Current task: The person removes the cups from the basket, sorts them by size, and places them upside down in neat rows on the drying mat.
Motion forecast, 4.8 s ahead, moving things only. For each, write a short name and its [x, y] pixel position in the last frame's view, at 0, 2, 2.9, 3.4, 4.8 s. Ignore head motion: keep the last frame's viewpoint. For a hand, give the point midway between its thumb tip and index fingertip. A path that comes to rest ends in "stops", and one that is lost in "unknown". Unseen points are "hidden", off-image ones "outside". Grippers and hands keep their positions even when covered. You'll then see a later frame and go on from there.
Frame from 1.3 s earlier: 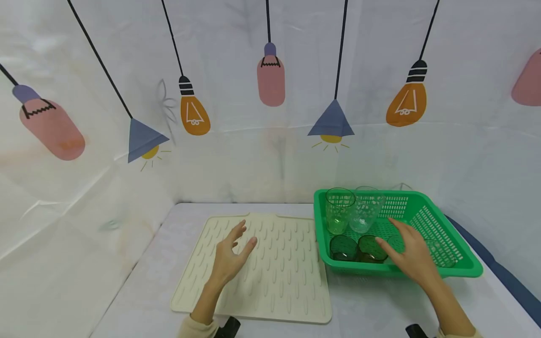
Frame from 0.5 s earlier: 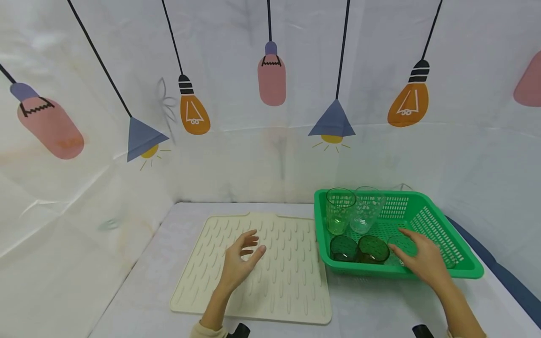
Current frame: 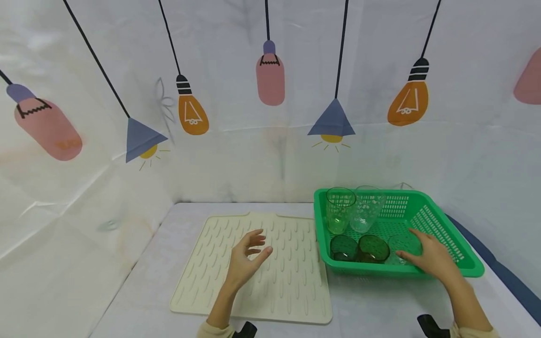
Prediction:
small pale green glass: hidden hidden [367, 226] [334, 234] [311, 251]
left hand: [267, 243] [280, 238] [294, 233] [306, 233] [318, 244]

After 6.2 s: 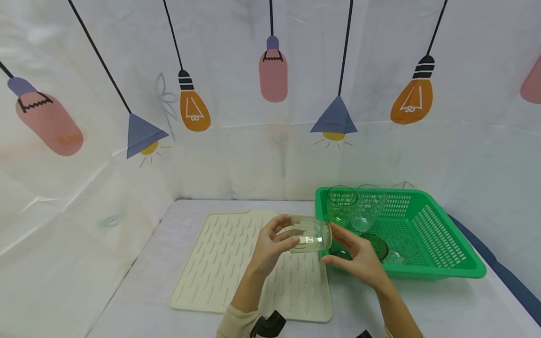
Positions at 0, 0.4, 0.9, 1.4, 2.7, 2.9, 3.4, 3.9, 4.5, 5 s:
small pale green glass: [308, 235] [308, 238] [314, 240] [316, 240] [309, 241] [304, 238] [282, 228] [259, 218] [247, 211] [238, 216]
left hand: [298, 230] [298, 234] [302, 236] [294, 242] [185, 304] stops
right hand: [330, 244] [330, 243] [326, 240] [323, 240] [318, 242] [312, 239] [289, 228] [265, 216] [246, 209] [237, 215]

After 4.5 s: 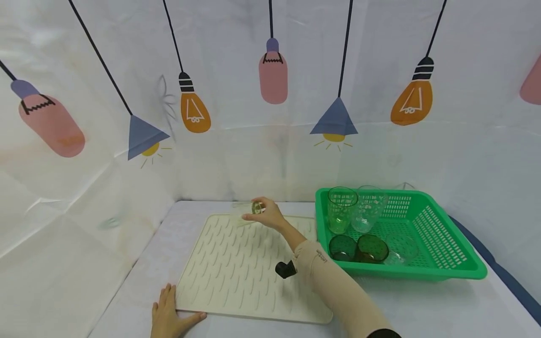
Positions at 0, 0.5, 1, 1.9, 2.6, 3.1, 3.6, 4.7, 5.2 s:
small pale green glass: [248, 212] [239, 217] [233, 224] [227, 232] stops
right hand: [247, 210] [237, 216] [230, 219] [221, 228] [224, 228] [230, 235] [238, 238] [275, 248] [306, 256]

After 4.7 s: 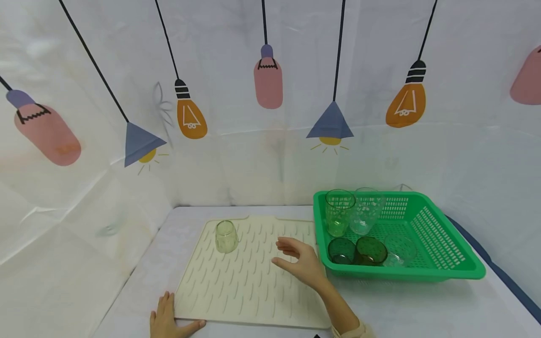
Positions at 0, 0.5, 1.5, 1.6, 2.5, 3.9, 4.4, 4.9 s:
right hand: [274, 252] [305, 260] [372, 255] [375, 254] [373, 249] [393, 250] [404, 248] [402, 248]

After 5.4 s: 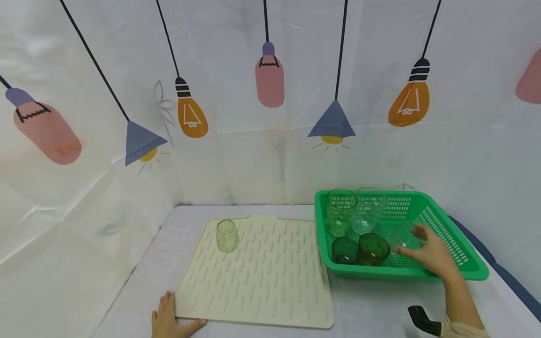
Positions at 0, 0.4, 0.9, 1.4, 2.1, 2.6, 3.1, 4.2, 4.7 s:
short clear glass: [405, 239] [403, 235] [388, 238] [368, 243] [343, 247] [328, 248] [313, 251] [311, 255] [312, 258]
left hand: [184, 313] [189, 295] [214, 274] [245, 264] [278, 254] [292, 250] [306, 251] [306, 254] [301, 257]
right hand: [411, 238] [414, 230] [400, 232] [374, 240] [347, 245] [329, 247] [315, 250] [311, 261] [322, 257]

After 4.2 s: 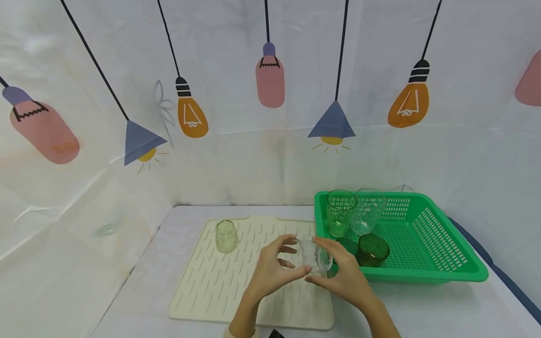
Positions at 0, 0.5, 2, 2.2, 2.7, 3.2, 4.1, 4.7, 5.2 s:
short clear glass: [311, 255] [312, 259] [314, 257] [314, 257] [311, 256] [296, 244] [274, 228] [262, 228] [257, 229]
left hand: [305, 255] [301, 257] [196, 307] [186, 313] [186, 315] unknown
right hand: [310, 261] [322, 258] [323, 259] [324, 258] [321, 256] [307, 243] [281, 227] [268, 225] [258, 228]

